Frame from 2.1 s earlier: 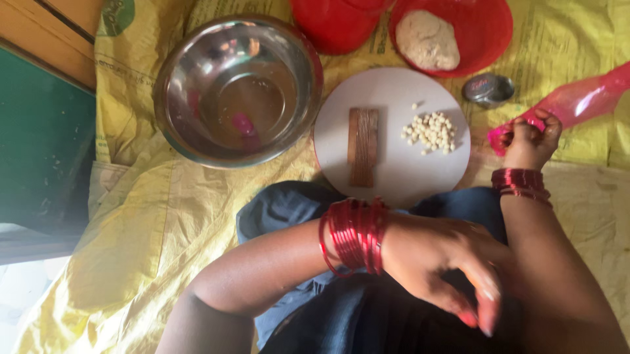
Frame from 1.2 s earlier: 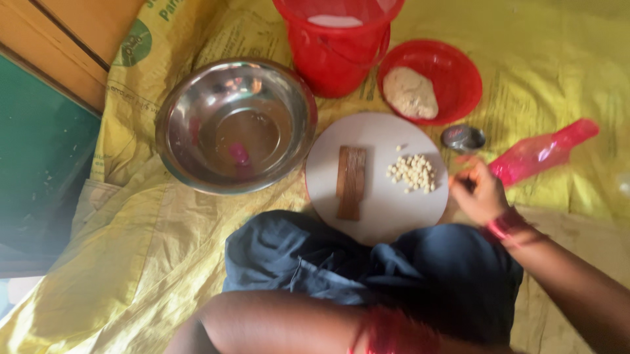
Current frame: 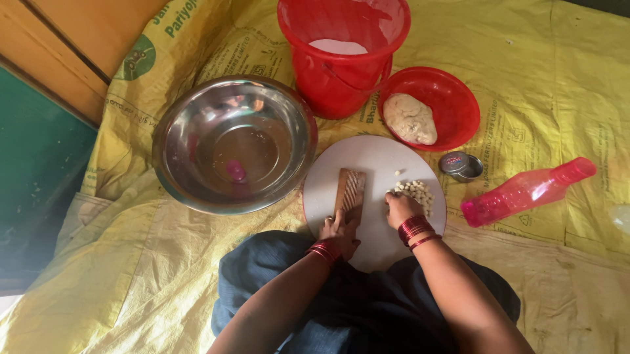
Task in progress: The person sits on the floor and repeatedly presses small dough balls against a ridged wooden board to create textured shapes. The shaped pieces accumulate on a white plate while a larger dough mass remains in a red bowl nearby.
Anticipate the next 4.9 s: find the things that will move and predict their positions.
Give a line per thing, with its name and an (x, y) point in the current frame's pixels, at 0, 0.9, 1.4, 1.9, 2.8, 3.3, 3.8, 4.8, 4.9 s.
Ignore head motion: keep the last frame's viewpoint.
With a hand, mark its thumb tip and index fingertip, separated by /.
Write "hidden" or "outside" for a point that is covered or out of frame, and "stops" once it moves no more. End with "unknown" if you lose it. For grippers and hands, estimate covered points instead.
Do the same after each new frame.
ridged wooden board: (349, 200) (353, 216) (356, 220) stops
small dough piece: hidden hidden hidden hidden (361, 204) (368, 169) stops
left hand: (358, 246)/(357, 223) (362, 255)/(343, 212) (360, 254)/(344, 216) (355, 253)/(347, 219) (356, 254)/(344, 214) stops
right hand: (391, 213)/(390, 204) (365, 215)/(364, 210) (357, 215)/(358, 209) (357, 216)/(364, 195) (373, 205)/(368, 205) (414, 186)/(411, 183) (393, 198)/(390, 197) (358, 213)/(365, 198) (357, 211)/(365, 198)

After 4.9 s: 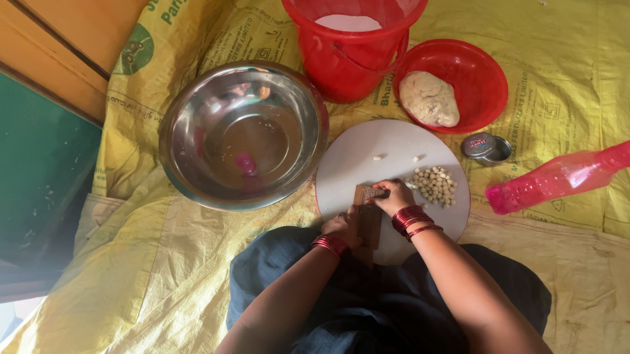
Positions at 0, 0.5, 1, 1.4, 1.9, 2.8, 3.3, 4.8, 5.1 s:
small dough piece: hidden (374, 192) (371, 177) stops
small dough piece: hidden hidden hidden hidden hidden (373, 192) (386, 187) (378, 161) (378, 161)
right hand: (368, 202)/(376, 188) (378, 184)/(381, 183) (403, 185)/(400, 173) (400, 188)/(398, 185) (372, 204)/(378, 192) (374, 188)/(381, 187) (387, 176)/(384, 186) (370, 206)/(377, 192) (365, 202)/(377, 190)

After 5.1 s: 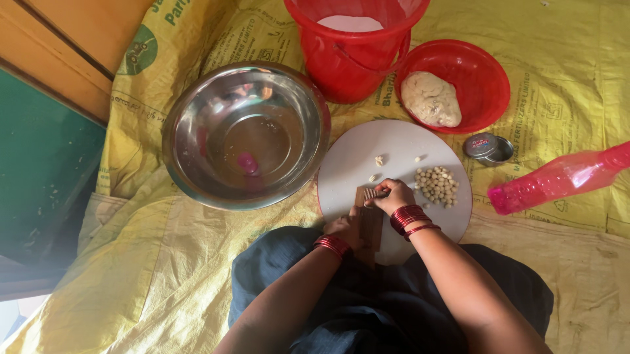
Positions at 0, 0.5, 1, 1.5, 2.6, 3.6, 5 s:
small dough piece: hidden hidden hidden hidden (373, 197) (375, 183) hidden
right hand: (367, 203)/(379, 192) (377, 192)/(380, 188) (412, 171)/(412, 168) (388, 189)/(389, 186) (372, 193)/(383, 190) (415, 188)/(416, 186) (376, 187)/(382, 185)

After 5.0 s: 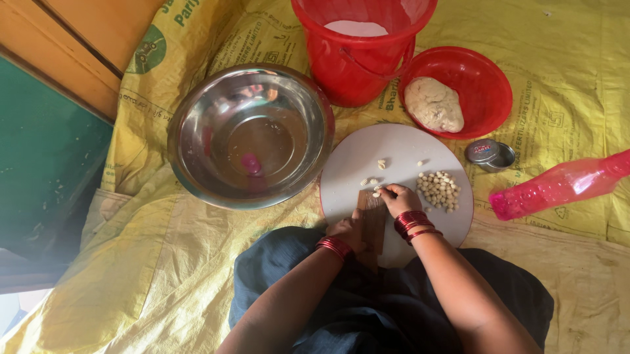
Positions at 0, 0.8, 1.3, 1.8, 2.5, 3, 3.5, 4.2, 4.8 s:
right hand: (378, 193)/(384, 191) (384, 199)/(375, 182) (387, 197)/(383, 180) (414, 192)/(409, 189) (370, 211)/(381, 195) (383, 190)/(382, 193) (391, 201)/(390, 182) (420, 183)/(416, 167) (376, 207)/(378, 202)

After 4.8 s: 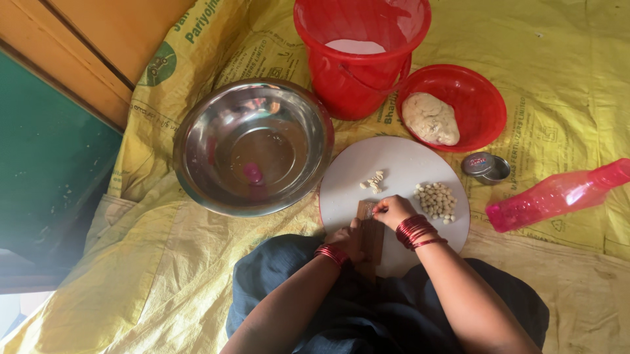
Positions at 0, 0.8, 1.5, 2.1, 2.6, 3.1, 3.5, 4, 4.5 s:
small dough piece: hidden (372, 210) (374, 194) (374, 194) (374, 194) (374, 194) (374, 194) hidden hidden
small dough piece: hidden hidden hidden hidden hidden hidden (375, 208) (365, 196) (365, 196)
right hand: (375, 215)/(376, 211) (372, 209)/(381, 206) (382, 194)/(383, 198) (414, 198)/(407, 189) (374, 220)/(374, 215) (369, 217)/(382, 206) (375, 204)/(381, 206) (380, 196)/(382, 201) (424, 189)/(425, 184)

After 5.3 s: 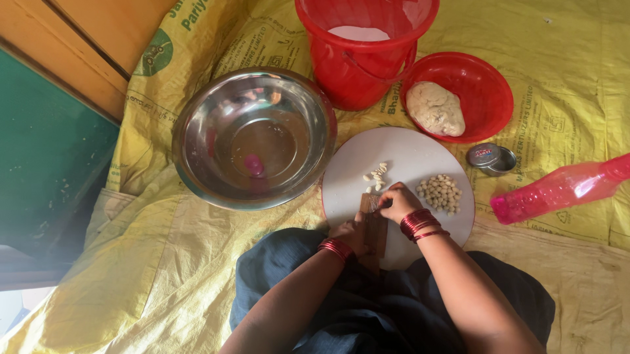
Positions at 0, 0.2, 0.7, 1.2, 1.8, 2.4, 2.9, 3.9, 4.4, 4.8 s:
right hand: (378, 215)/(382, 202) (375, 216)/(383, 198) (377, 197)/(385, 195) (381, 191)/(387, 194) (422, 195)/(413, 186) (378, 218)/(379, 209) (374, 213)/(389, 201) (382, 191)/(393, 195) (416, 189)/(416, 180) (397, 191)/(399, 184)

